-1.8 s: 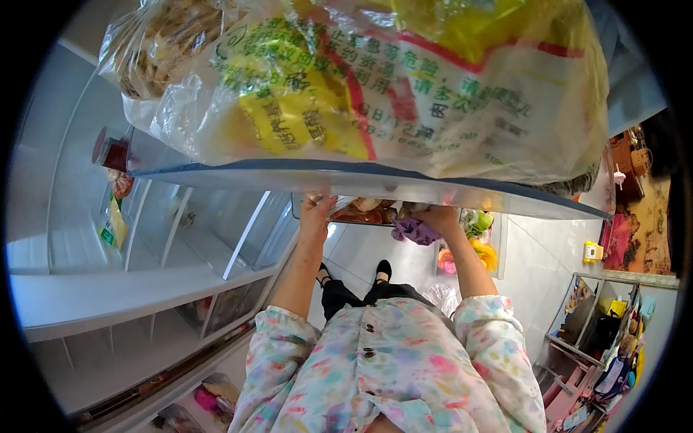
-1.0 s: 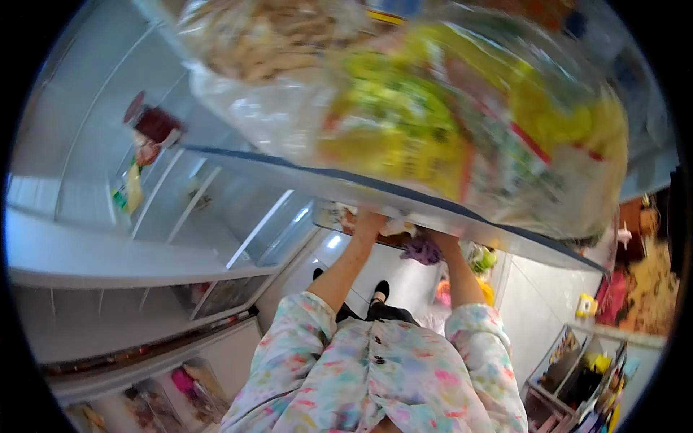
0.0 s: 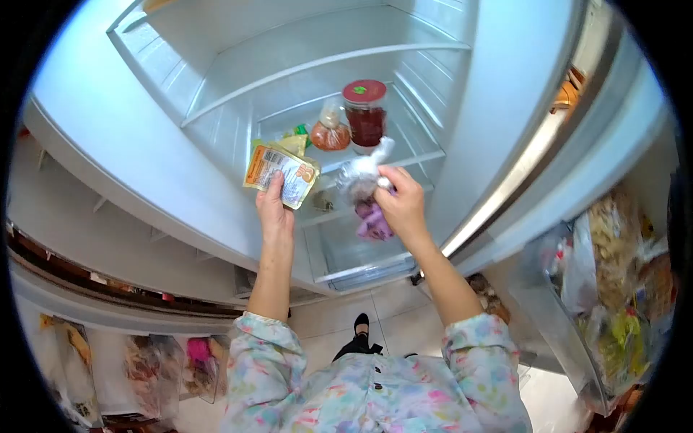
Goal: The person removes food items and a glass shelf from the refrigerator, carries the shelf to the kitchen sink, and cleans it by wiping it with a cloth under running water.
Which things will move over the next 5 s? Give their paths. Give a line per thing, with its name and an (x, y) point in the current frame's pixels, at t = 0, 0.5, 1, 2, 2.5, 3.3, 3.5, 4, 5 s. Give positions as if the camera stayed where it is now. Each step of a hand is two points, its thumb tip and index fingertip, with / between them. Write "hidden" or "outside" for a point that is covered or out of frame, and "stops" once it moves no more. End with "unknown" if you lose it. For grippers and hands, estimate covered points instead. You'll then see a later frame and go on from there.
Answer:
purple patterned cloth: (374, 221) (330, 192) (324, 186) (493, 363) (492, 365) (491, 366) (492, 367) (487, 367) (481, 349)
orange and white food packet: (280, 174) (273, 149) (287, 138) (288, 181) (289, 207) (290, 145) (318, 124) (342, 154) (337, 145)
small knotted bag of dark food: (363, 176) (305, 144) (315, 149) (315, 149) (315, 149) (315, 149) (315, 149) hidden hidden
white packet with red and blue swirl logo: hidden hidden (268, 128) (270, 152) stops
left hand: (279, 173)/(274, 166) (264, 147)/(254, 144) (287, 142)/(271, 146) (286, 173)/(270, 170) (304, 193)/(292, 185) (290, 141)/(287, 137) (322, 96)/(320, 96) (356, 122)/(355, 106) (368, 188)/(376, 172)
right hand: (381, 186)/(378, 170) (316, 149)/(315, 137) (320, 160)/(332, 136) (503, 357)/(510, 352) (500, 353)/(506, 355) (497, 353)/(506, 350) (496, 351)/(507, 349) (493, 348)/(506, 344) (494, 320)/(503, 314)

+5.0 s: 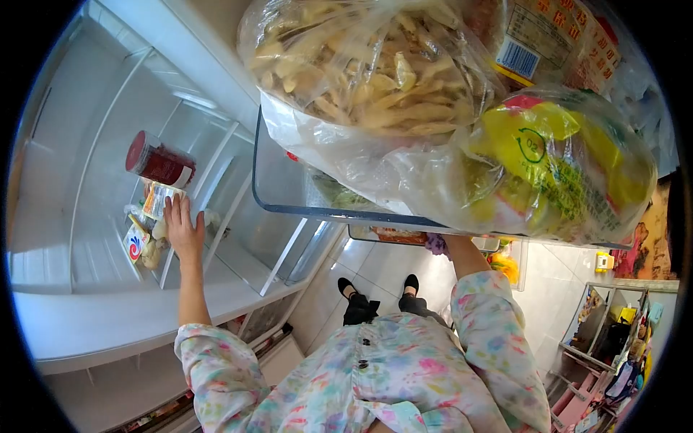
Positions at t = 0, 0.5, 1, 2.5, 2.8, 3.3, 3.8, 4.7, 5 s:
purple patterned cloth: (436, 244) (436, 245) (461, 244) (287, 275) (368, 269) (469, 252) stops
knotted clear bag of beige food: hidden hidden hidden (368, 205) (368, 205) (360, 218) (352, 230) (259, 239) (259, 239)
left hand: (196, 212)/(186, 198) (394, 220)/(391, 212) (389, 211)/(385, 206) (254, 264)/(248, 266) (336, 241)/(334, 231) (384, 206)/(379, 203) (360, 225)/(346, 218) (299, 234)/(290, 223) (439, 237)/(443, 223)
right hand: (425, 210)/(433, 197) (429, 211)/(435, 199) (488, 209)/(493, 200) (275, 260)/(274, 252) (363, 250)/(363, 244) (467, 233)/(474, 222) (469, 233)/(474, 226) (461, 232)/(467, 218) (462, 224)/(467, 213)

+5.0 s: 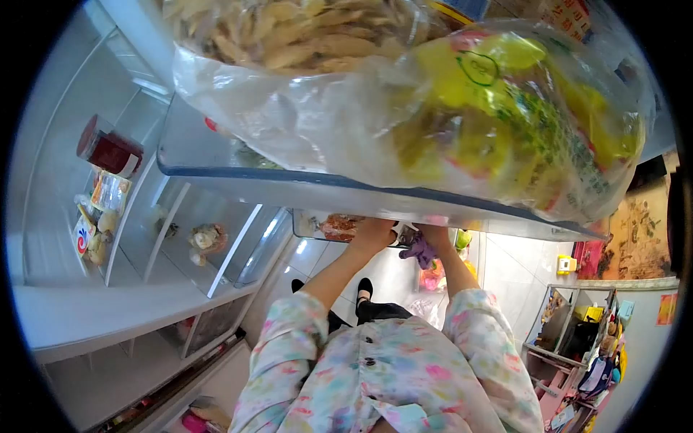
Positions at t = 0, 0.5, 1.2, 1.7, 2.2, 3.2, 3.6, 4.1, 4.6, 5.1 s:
purple patterned cloth: (419, 250) (423, 254) (418, 254) (398, 229) (413, 212) (413, 212) (413, 212) (413, 212) hidden hidden
handful of three yellow-brown fruits: hidden hidden (390, 237) (313, 258) (283, 279) (281, 328) (305, 337) (289, 414) outside outside
bag of dark dried herbs with white knot: hidden hidden hidden (326, 201) (326, 201) (305, 212) (313, 213) (305, 290) hidden hidden
left hand: (389, 236)/(393, 222) (404, 234)/(403, 222) (388, 214)/(397, 215) (292, 241)/(319, 242) (255, 266)/(285, 267) (250, 325)/(279, 318) (272, 342)/(301, 327) (270, 424)/(274, 406) outside outside
right hand: (415, 224)/(421, 213) (444, 217)/(430, 223) (407, 224)/(408, 221) (417, 207)/(421, 197) (335, 229)/(338, 212) (315, 216)/(311, 209) (323, 216)/(325, 208) (281, 352)/(273, 348) outside outside

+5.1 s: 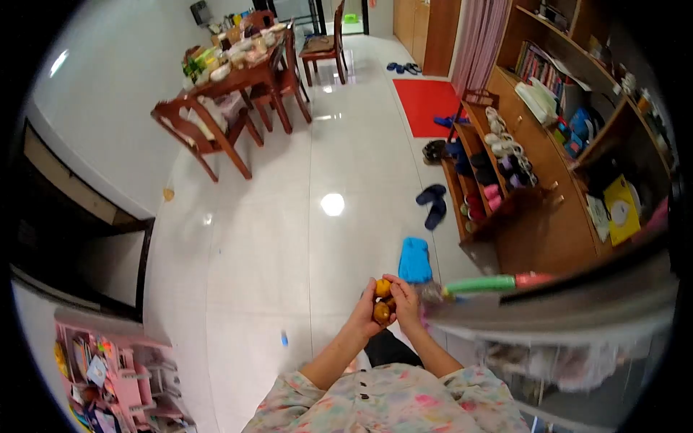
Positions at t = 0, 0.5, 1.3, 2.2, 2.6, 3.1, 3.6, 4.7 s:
handful of three yellow-brown fruits: (382, 301) (339, 132) (362, 36) (372, 7) (365, 1) outside outside outside
left hand: (371, 279)/(389, 286) (331, 113)/(343, 119) (358, 30)/(364, 31) (369, 4)/(371, 6) outside/(364, 0) outside outside outside
right hand: (393, 283)/(386, 277) (346, 111)/(340, 114) (374, 30)/(368, 31) (375, 6)/(375, 5) outside outside outside outside

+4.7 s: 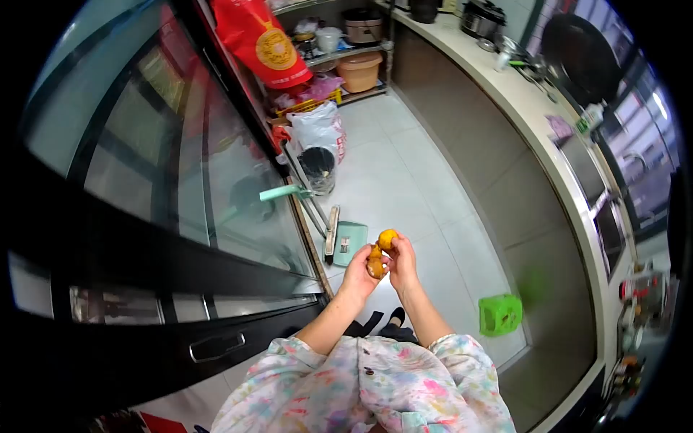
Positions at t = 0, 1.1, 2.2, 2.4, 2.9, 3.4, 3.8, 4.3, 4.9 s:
handful of three yellow-brown fruits: (380, 253) (308, 136) hidden hidden hidden hidden hidden hidden hidden
left hand: (366, 247)/(376, 244) (314, 163)/(319, 163) (295, 418)/(295, 415) outside outside outside outside (97, 422)/(96, 424) (80, 400)/(79, 401)
right hand: (396, 238)/(392, 231) (332, 134)/(335, 142) (277, 398)/(281, 401) (224, 399)/(229, 403) (149, 431)/outside (119, 430)/(116, 425) (108, 430)/(103, 425) (90, 408)/(85, 403) (74, 386)/(71, 382)

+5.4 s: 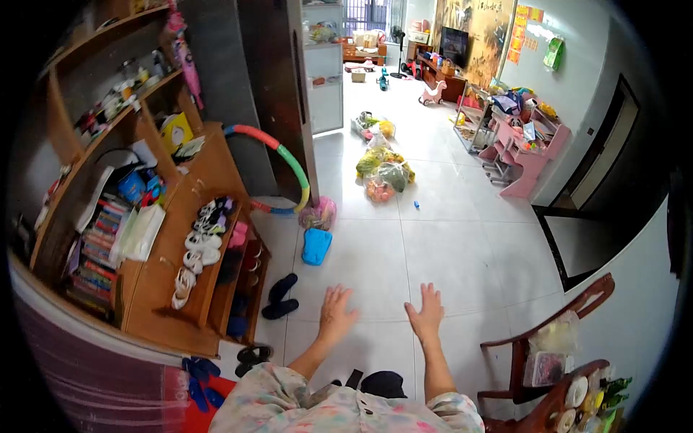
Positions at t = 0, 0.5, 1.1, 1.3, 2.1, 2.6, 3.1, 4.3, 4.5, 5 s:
left hand: (356, 311)/(349, 291) (374, 180)/(366, 168) (374, 110)/(369, 105) (364, 94)/(360, 91) (325, 77)/(321, 76) (318, 71)/(316, 70) (316, 78)/(315, 77) stops
right hand: (407, 307)/(425, 286) (407, 172)/(414, 159) (391, 116)/(394, 111) (374, 98)/(375, 94) (333, 76)/(333, 76) (333, 70)/(332, 70) (332, 77)/(332, 74) (324, 78)/(324, 79) stops

